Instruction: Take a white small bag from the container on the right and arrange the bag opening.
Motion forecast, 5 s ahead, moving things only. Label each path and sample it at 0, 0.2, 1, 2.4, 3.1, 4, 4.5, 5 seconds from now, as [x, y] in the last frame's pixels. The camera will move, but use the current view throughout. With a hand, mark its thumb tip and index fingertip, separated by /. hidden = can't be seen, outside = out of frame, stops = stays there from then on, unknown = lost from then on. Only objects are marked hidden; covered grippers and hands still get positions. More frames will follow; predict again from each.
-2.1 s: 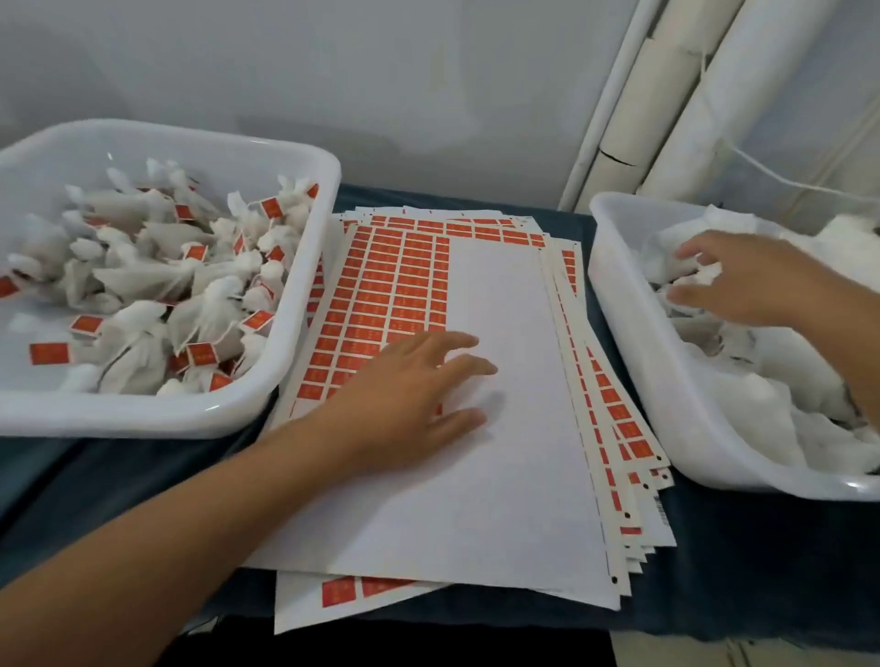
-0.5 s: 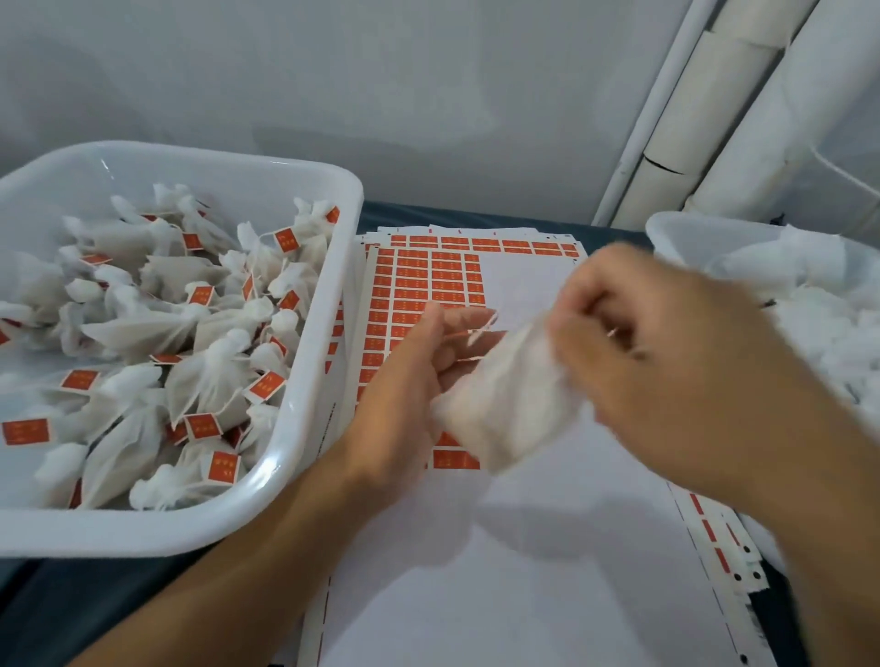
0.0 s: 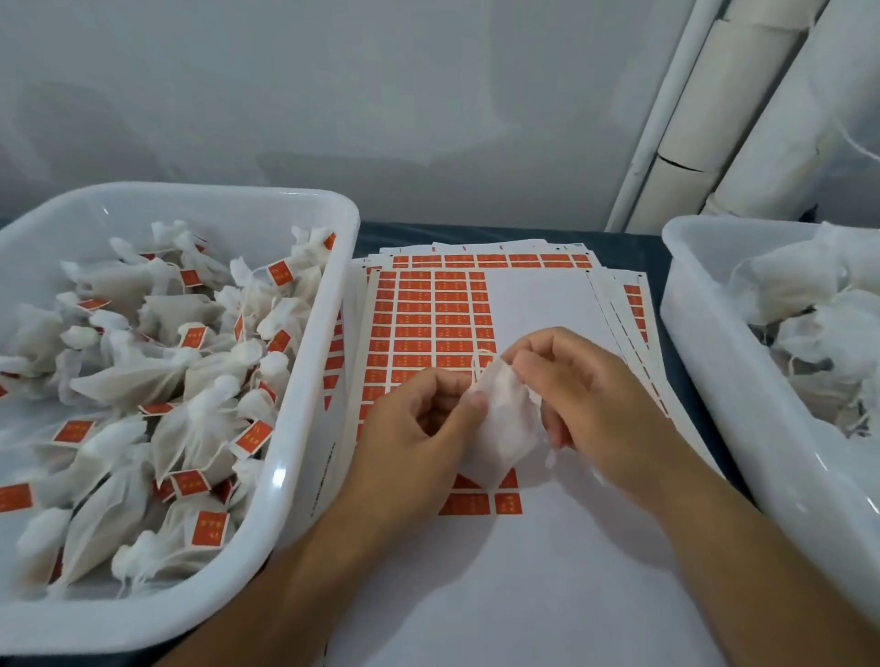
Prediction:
small white drawstring bag: [500, 424] [503, 444] [516, 458] [545, 449] [483, 402] [469, 426] [489, 445] [532, 507]
left hand: [485, 390]/[486, 394] [495, 403]/[503, 411] [502, 426]/[512, 418] [527, 406]/[545, 446] [512, 412]/[541, 422] [536, 445]/[499, 473] [539, 479]/[529, 522] [534, 445]/[525, 482]
right hand: [514, 354]/[504, 369] [506, 395]/[493, 375] [542, 367]/[535, 341] [598, 363]/[583, 303] [472, 486]/[464, 462] [543, 383]/[545, 365] [496, 451]/[483, 414] [511, 419]/[498, 420]

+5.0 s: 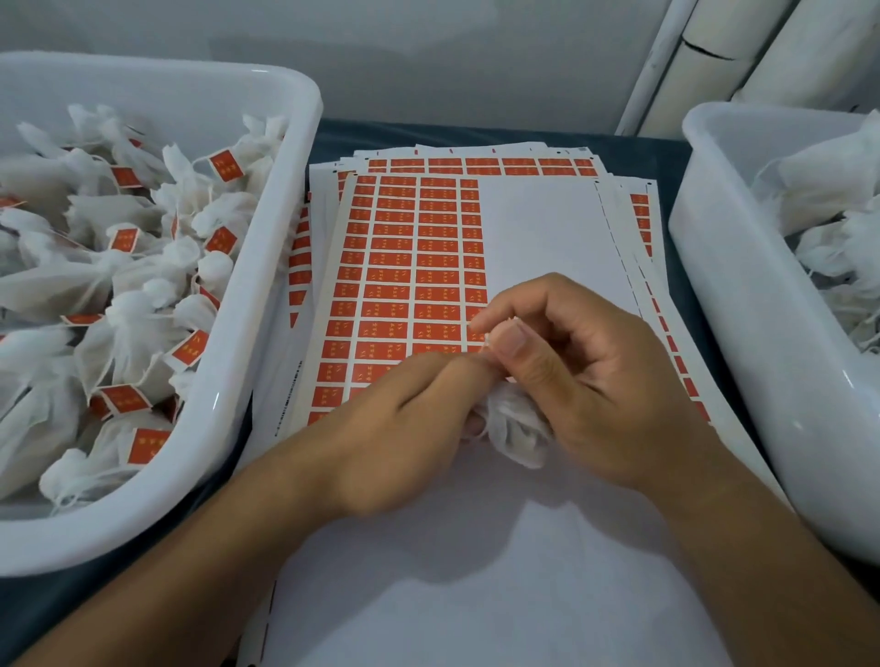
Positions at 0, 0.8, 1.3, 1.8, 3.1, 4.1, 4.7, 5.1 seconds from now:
small white drawstring bag: [512, 421] [466, 390] [482, 387] [504, 352] [503, 372] [481, 353] [482, 360] [514, 350]
left hand: [517, 355]/[506, 396] [475, 308]/[508, 360] [460, 284]/[491, 335] [487, 344]/[502, 386] [499, 322]/[486, 314] [454, 283]/[463, 303] [391, 242]/[416, 271] [397, 257]/[412, 250]
right hand: [491, 322]/[476, 326] [475, 376]/[474, 342] [490, 394]/[464, 348] [499, 339]/[493, 319] [526, 328]/[475, 320] [497, 326]/[484, 305] [493, 351]/[472, 308] [518, 319]/[513, 296]

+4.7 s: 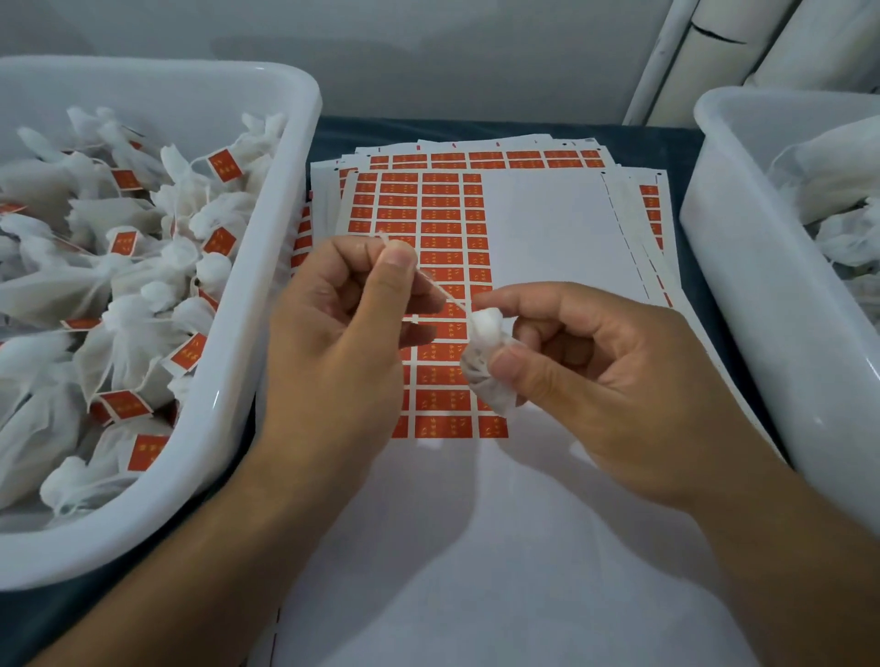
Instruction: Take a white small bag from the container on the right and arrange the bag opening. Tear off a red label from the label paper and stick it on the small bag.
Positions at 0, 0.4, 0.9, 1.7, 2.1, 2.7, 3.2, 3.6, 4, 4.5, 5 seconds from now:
small white drawstring bag: [488, 360] [521, 350] [528, 331] [521, 360] [521, 360] [521, 360] [521, 360] [521, 360] [521, 360] [566, 350] [576, 400]
red label: [414, 426] [414, 426] [414, 426] [414, 426] [384, 433] [385, 426] [441, 370] [575, 240] [609, 234] [582, 279] [542, 330]
sheet of red labels: [498, 419] [498, 419] [498, 419] [514, 423] [523, 412] [511, 405] [516, 403] [544, 399] stops
left hand: [392, 240]/[418, 269] [398, 255]/[414, 248] [369, 490]/[354, 409] [352, 516]/[333, 423] [351, 458]/[374, 456] [350, 454]/[379, 453] [340, 451]/[322, 398] [428, 448]/[420, 424] [515, 242]/[524, 258] [526, 294]/[561, 278] [546, 344]/[603, 277]
right hand: [499, 351]/[477, 306] [525, 317]/[519, 293] [533, 310]/[535, 296] [465, 402]/[481, 333] [345, 498]/[359, 423] [355, 461]/[370, 444] [463, 344]/[454, 385] [612, 235]/[595, 238] [682, 231]/[635, 239] [614, 272]/[617, 249] [568, 324]/[600, 303]

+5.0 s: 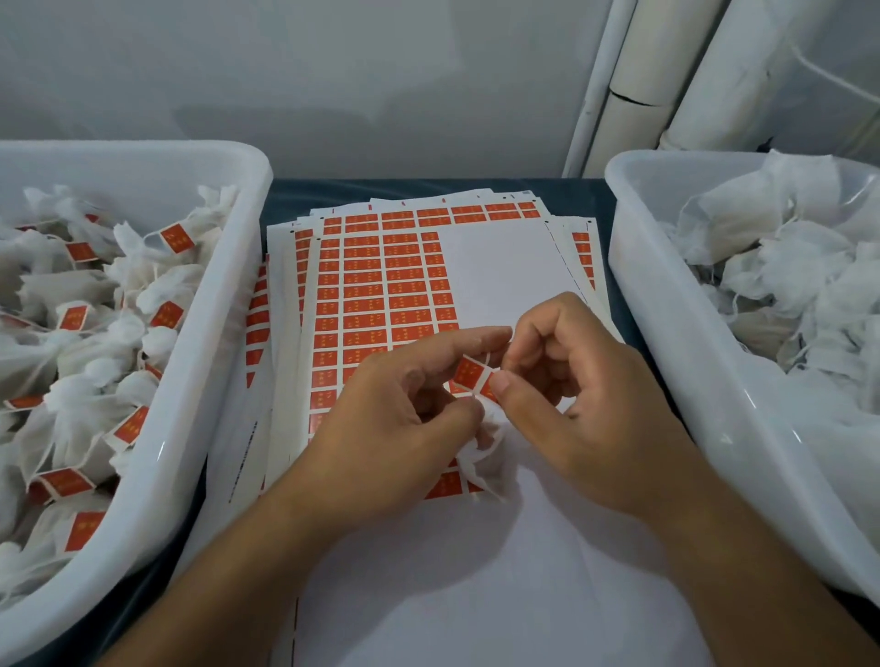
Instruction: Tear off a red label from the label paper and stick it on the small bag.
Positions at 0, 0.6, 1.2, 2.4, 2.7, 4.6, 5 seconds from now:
small white drawstring bag: [481, 454] [477, 463] [460, 471] [438, 394] [438, 394] outside outside
red label: [477, 378] [468, 367] [466, 363] [503, 353] [501, 359] outside outside
left hand: [478, 393]/[519, 331] [480, 367]/[505, 312] [489, 378]/[495, 308] [492, 361]/[480, 341] [486, 359]/[477, 354] unknown
right hand: [491, 376]/[515, 357] [479, 371]/[512, 325] [489, 360]/[491, 355] [510, 333]/[538, 322] [502, 344]/[523, 327] outside outside

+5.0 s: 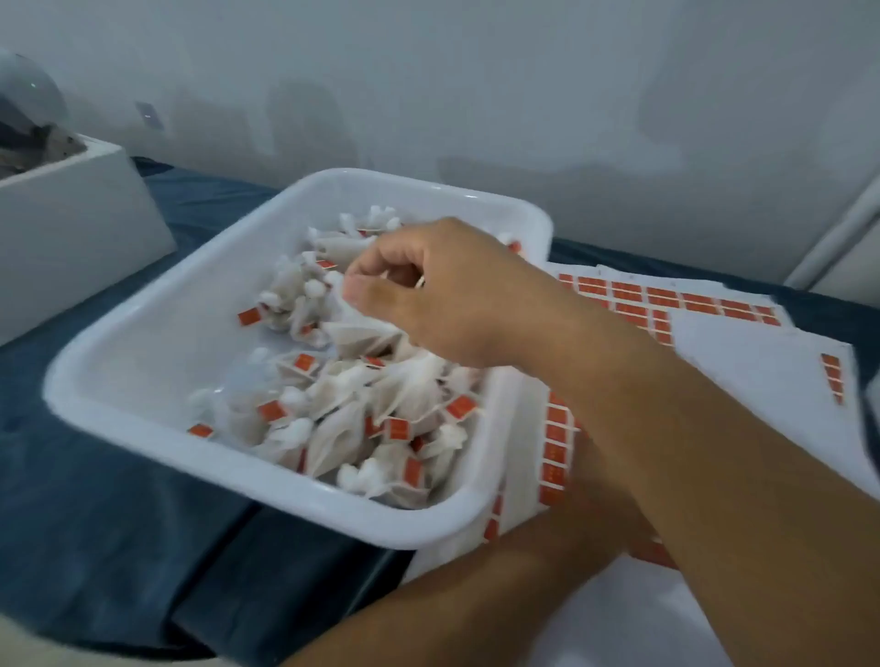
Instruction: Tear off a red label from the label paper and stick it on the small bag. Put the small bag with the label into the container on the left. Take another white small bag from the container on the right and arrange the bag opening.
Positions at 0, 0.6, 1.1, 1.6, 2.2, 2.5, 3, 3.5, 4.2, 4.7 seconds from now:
small white drawstring bag: hidden hidden hidden outside outside outside [664, 380] [679, 406] [712, 456] hidden
right hand: [342, 283]/[352, 302] outside outside outside outside outside [721, 367]/[695, 357] [757, 383]/[737, 422] [862, 386]/[857, 412] [818, 408]/[781, 436]

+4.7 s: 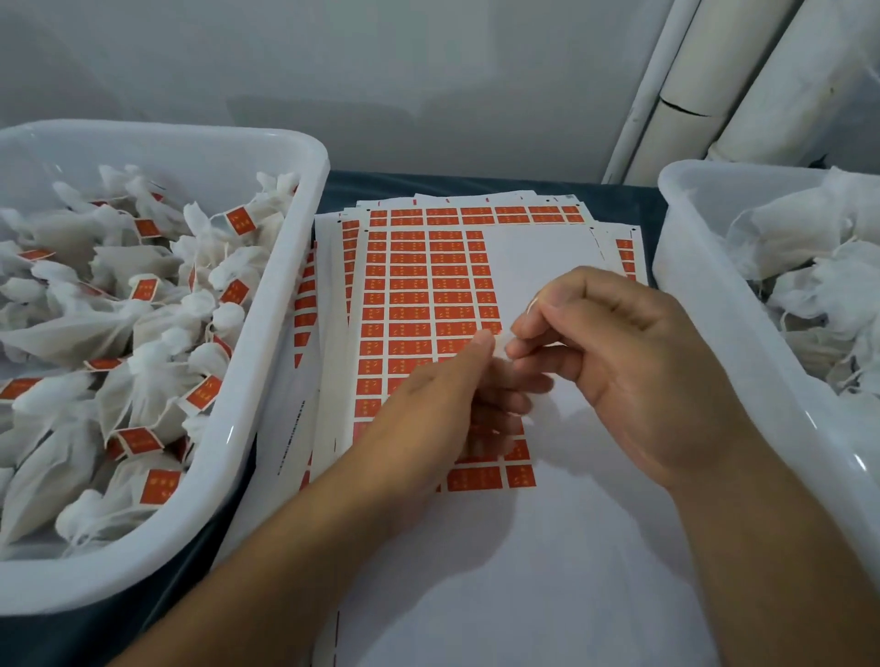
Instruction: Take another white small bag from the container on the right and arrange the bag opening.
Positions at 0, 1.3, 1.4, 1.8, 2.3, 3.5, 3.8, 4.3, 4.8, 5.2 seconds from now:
small white drawstring bag: hidden [466, 351] [472, 362] [522, 404] [515, 407] [490, 371] [511, 354] [507, 348] [504, 361] [508, 358]
left hand: [487, 329]/[544, 380] [513, 374]/[485, 417] [519, 365]/[492, 427] [502, 376]/[528, 413] [469, 356]/[491, 415] [450, 293]/[494, 340] [506, 334]/[536, 359] [499, 318]/[506, 330] [499, 314]/[491, 323] [492, 342]/[491, 308]
right hand: [549, 293]/[520, 331] [515, 332]/[493, 373] [497, 351]/[482, 387] [497, 355]/[470, 368] [501, 364]/[497, 359] [477, 357]/[484, 351] [512, 321]/[498, 326] [521, 305]/[493, 313] [519, 327]/[477, 332] [514, 322]/[489, 329]

